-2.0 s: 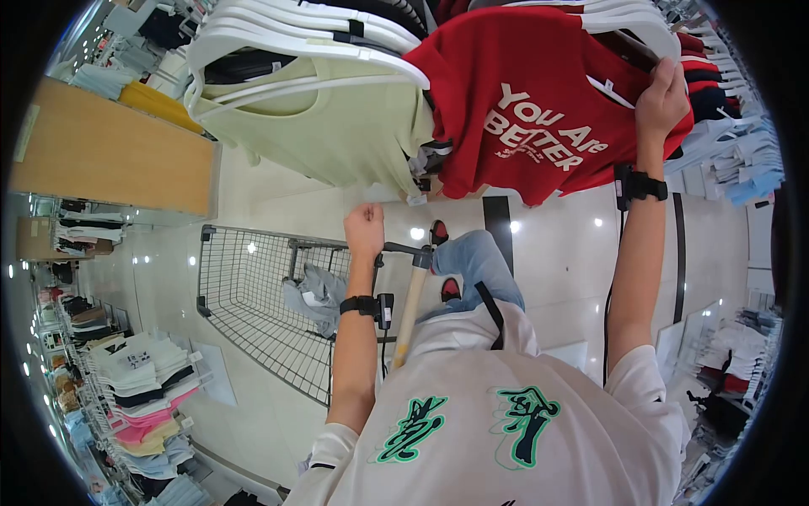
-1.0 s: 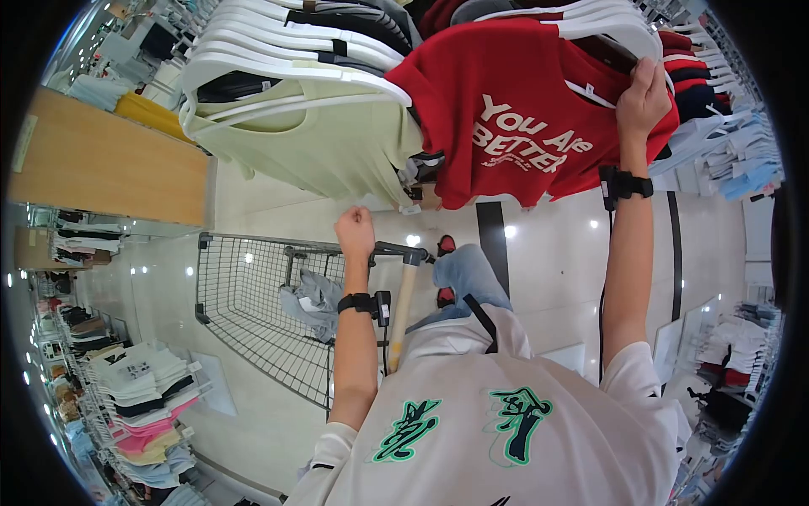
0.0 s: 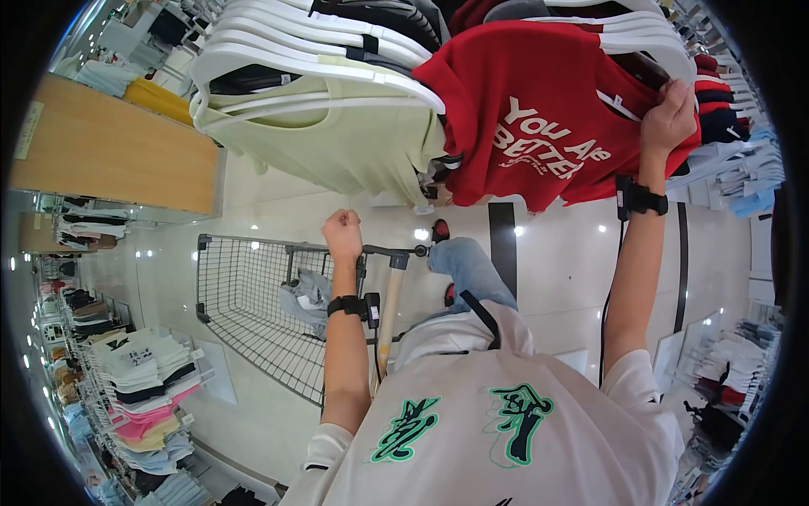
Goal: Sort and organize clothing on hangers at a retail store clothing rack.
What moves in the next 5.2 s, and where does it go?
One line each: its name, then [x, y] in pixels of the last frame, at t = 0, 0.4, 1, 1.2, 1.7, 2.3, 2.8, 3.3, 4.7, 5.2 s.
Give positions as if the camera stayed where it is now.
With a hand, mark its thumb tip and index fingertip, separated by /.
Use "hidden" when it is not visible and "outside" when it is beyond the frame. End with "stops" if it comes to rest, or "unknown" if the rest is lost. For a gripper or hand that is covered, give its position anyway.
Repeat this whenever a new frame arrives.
left hand: [350, 207]/[354, 219] [365, 201]/[367, 213] [363, 205]/[363, 214] [365, 210]/[366, 219] [370, 206]/[371, 217] [379, 203]/[375, 213] [372, 215]/[370, 224] [367, 220]/[366, 227] [386, 220]/[384, 227] [377, 230]/[373, 236]

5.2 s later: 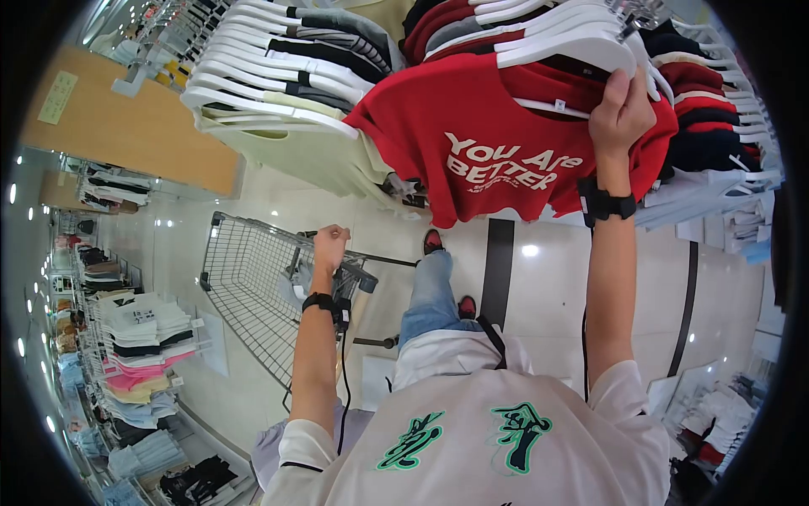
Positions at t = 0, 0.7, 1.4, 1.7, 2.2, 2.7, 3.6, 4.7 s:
left hand: [348, 226]/[346, 231] [339, 238]/[336, 241] [357, 218]/[357, 224] [366, 196]/[365, 204] [362, 209]/[360, 216] [350, 214]/[349, 221] [323, 205]/[323, 210] [282, 296]/[287, 301]
right hand: [615, 62]/[611, 57] [628, 72]/[618, 65] [626, 65]/[616, 64] [619, 60]/[612, 62] [627, 67]/[619, 63] [640, 77]/[627, 68] [665, 78]/[644, 69] [707, 95]/[688, 89]

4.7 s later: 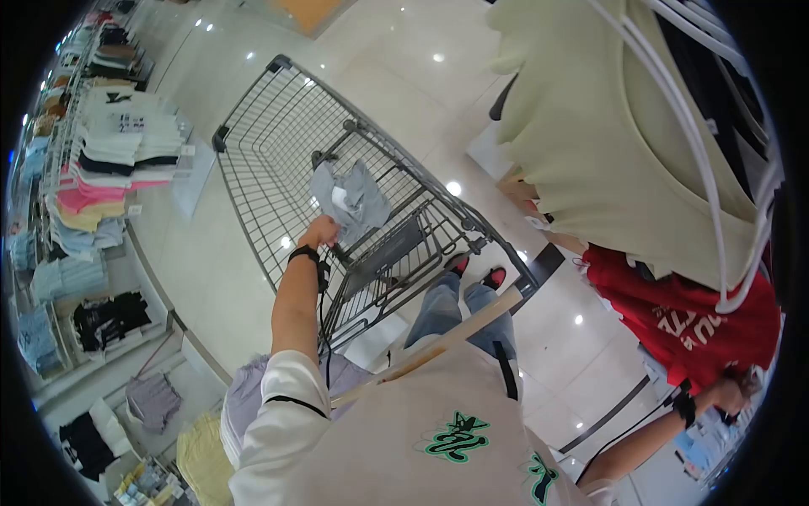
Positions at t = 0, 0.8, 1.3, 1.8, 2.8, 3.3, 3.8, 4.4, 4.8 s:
grey T-shirt: [351, 201] [346, 202] [334, 208] [309, 218] [302, 237] [361, 260] [407, 179] [255, 268] [342, 259]
left hand: [337, 214]/[337, 221] [352, 232]/[345, 224] [286, 216]/[283, 215] [252, 186]/[248, 171] [128, 161]/[125, 113] [101, 141]/[147, 139] [138, 131]/[188, 66] [131, 242]/[132, 211] [226, 203]/[226, 166]

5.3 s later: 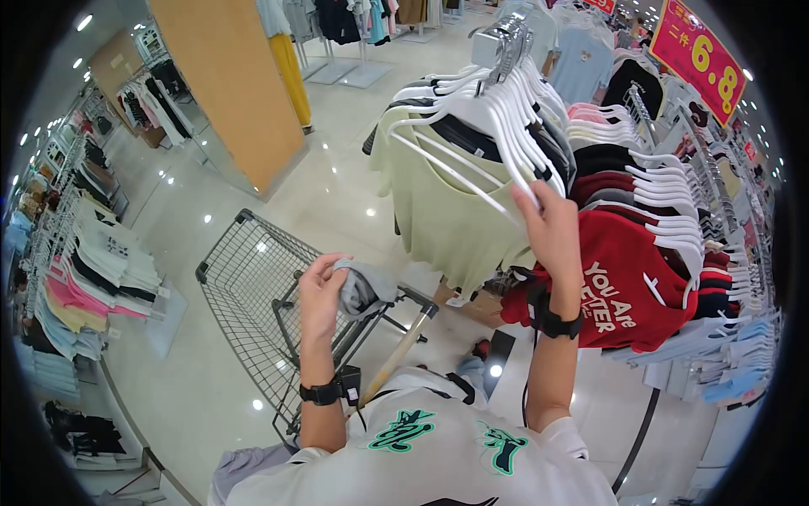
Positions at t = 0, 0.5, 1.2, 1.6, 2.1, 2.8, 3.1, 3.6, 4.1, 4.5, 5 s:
grey T-shirt: [362, 287] [355, 288] [387, 277] [386, 256] [398, 283] [381, 290] [371, 295] [377, 296] [387, 288] [412, 293] [415, 292]
white plastic hanger: [468, 145] [492, 222] [434, 307] [459, 291] [449, 304] [433, 286] [398, 264] [412, 274] [348, 263] [370, 260] [399, 257]
left hand: [344, 266]/[345, 254] [333, 270]/[336, 257] [406, 284]/[410, 276] [425, 291]/[427, 266] [414, 305]/[403, 292] [413, 292]/[405, 281] [370, 271]/[362, 261] [378, 271]/[370, 259] [302, 268]/[292, 256] [345, 262]/[332, 251] [380, 246]/[371, 235]
right hand: [516, 188]/[528, 198] [502, 293]/[512, 294] [446, 315]/[446, 315] [483, 289]/[467, 297] [476, 299]/[480, 302] [473, 293]/[474, 283] [483, 296]/[485, 293] [423, 310]/[435, 285] [491, 274]/[501, 263] [472, 318]/[467, 293] [489, 295]/[495, 280]

